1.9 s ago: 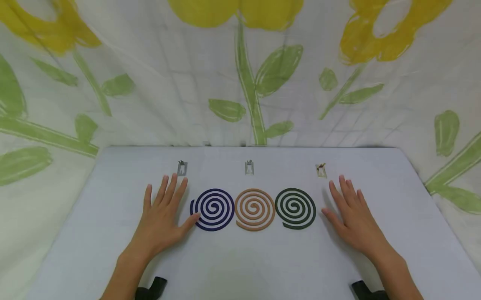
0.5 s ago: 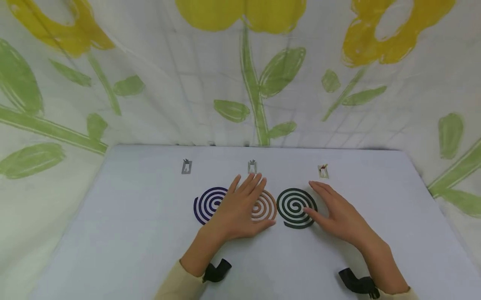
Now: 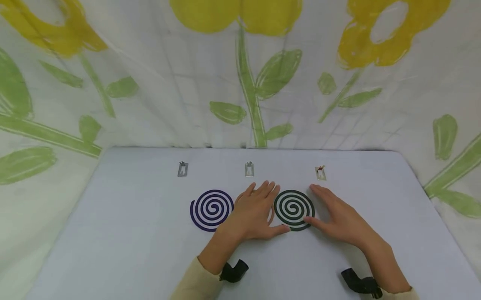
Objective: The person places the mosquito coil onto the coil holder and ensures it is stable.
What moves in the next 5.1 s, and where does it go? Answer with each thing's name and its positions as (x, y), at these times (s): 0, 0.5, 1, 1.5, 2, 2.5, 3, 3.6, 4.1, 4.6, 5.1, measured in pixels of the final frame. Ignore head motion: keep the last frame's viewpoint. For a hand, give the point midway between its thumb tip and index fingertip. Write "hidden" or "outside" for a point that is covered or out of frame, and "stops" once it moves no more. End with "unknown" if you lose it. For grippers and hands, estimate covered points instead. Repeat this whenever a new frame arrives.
right hand: (304, 203) (300, 207) (302, 211) stops

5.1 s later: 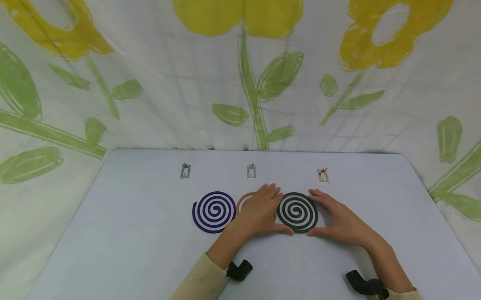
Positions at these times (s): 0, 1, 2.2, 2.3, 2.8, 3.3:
green mosquito coil: (298, 212) (298, 207) (300, 193) (302, 191) (306, 181) (312, 170)
left hand: (285, 213) (285, 208) (287, 194) (289, 192) (293, 182) (299, 171)
right hand: (304, 214) (305, 210) (309, 197) (310, 195) (314, 188) (318, 176)

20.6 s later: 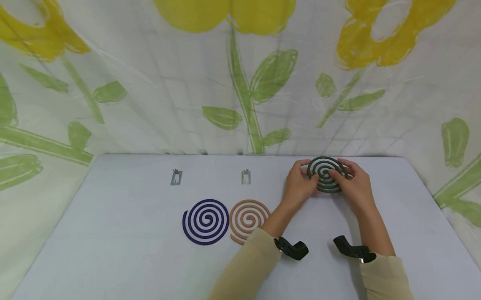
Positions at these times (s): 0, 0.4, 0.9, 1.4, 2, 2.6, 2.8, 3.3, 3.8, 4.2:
right hand: (331, 164) (331, 165) (331, 165) (331, 165) (330, 165) (331, 166) (331, 167) (331, 167) (341, 164) (337, 161)

